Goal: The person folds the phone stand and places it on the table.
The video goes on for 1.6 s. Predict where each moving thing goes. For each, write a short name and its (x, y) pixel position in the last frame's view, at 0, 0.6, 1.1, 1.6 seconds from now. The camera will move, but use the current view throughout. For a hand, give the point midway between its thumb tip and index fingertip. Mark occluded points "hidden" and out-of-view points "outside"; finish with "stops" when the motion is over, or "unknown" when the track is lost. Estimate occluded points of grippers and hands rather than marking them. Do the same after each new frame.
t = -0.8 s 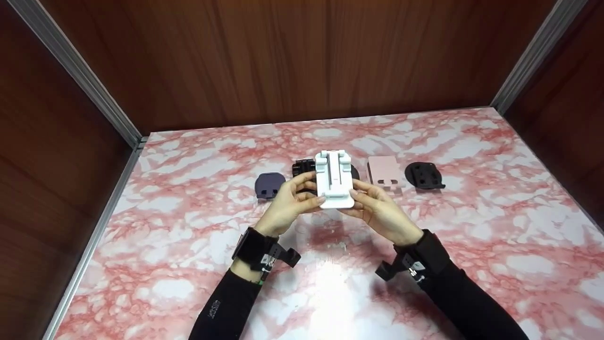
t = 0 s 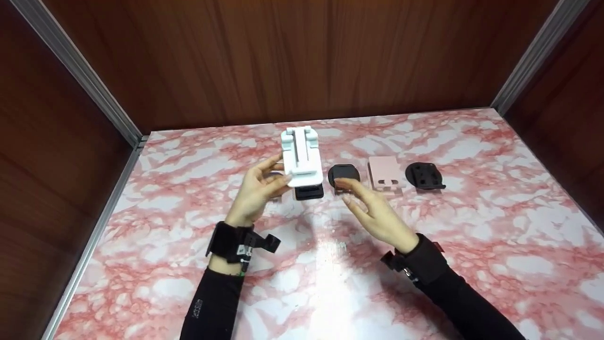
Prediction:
white folding phone stand: (302, 156) (249, 151) (234, 173) (233, 180)
left hand: (291, 162) (240, 158) (227, 174) (226, 180)

